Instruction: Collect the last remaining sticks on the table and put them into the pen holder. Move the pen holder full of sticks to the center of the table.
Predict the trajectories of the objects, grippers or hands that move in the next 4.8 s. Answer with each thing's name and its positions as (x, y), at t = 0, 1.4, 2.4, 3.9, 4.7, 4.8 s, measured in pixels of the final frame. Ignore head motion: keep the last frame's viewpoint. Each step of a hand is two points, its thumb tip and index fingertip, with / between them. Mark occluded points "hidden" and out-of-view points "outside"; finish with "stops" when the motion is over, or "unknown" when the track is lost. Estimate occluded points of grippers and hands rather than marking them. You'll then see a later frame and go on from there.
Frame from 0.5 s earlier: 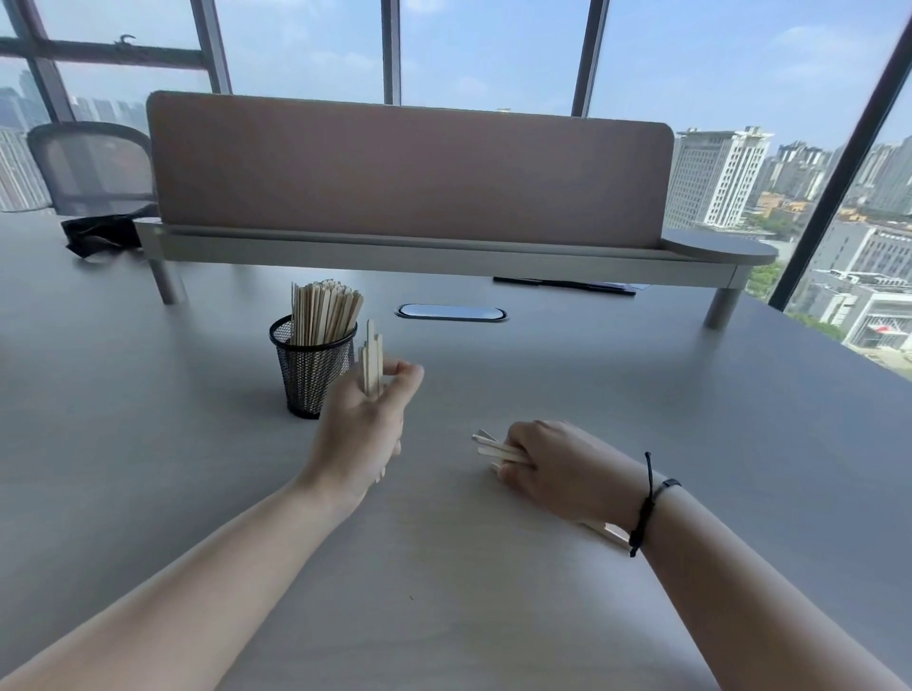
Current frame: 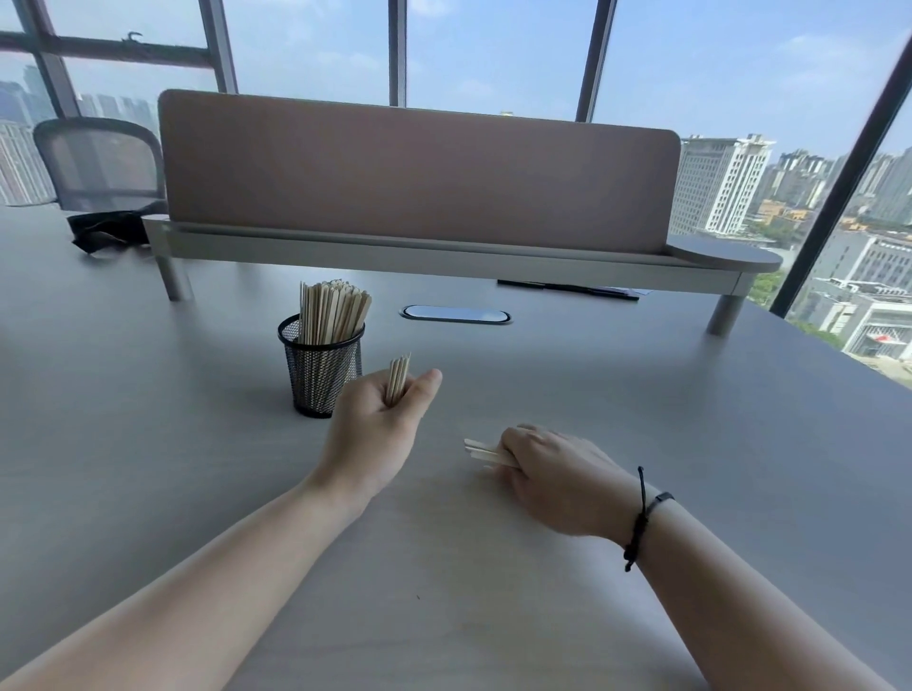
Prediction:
black mesh pen holder with sticks: (322, 369) (322, 369) (322, 369) (341, 360) (416, 383) (404, 396)
bunch of wooden sticks: (396, 388) (415, 388) (274, 255) hidden hidden hidden
bunch of wooden sticks: (499, 457) (432, 406) (278, 258) hidden hidden hidden
left hand: (436, 369)/(387, 417) (455, 386)/(429, 422) (315, 198)/(273, 249) (367, 368)/(295, 313) (418, 428)/(418, 367) (429, 435)/(417, 379)
right hand: (497, 458)/(511, 464) (411, 449)/(400, 443) (376, 461)/(391, 434) (385, 463)/(395, 429) (402, 425)/(442, 370) (398, 422)/(427, 386)

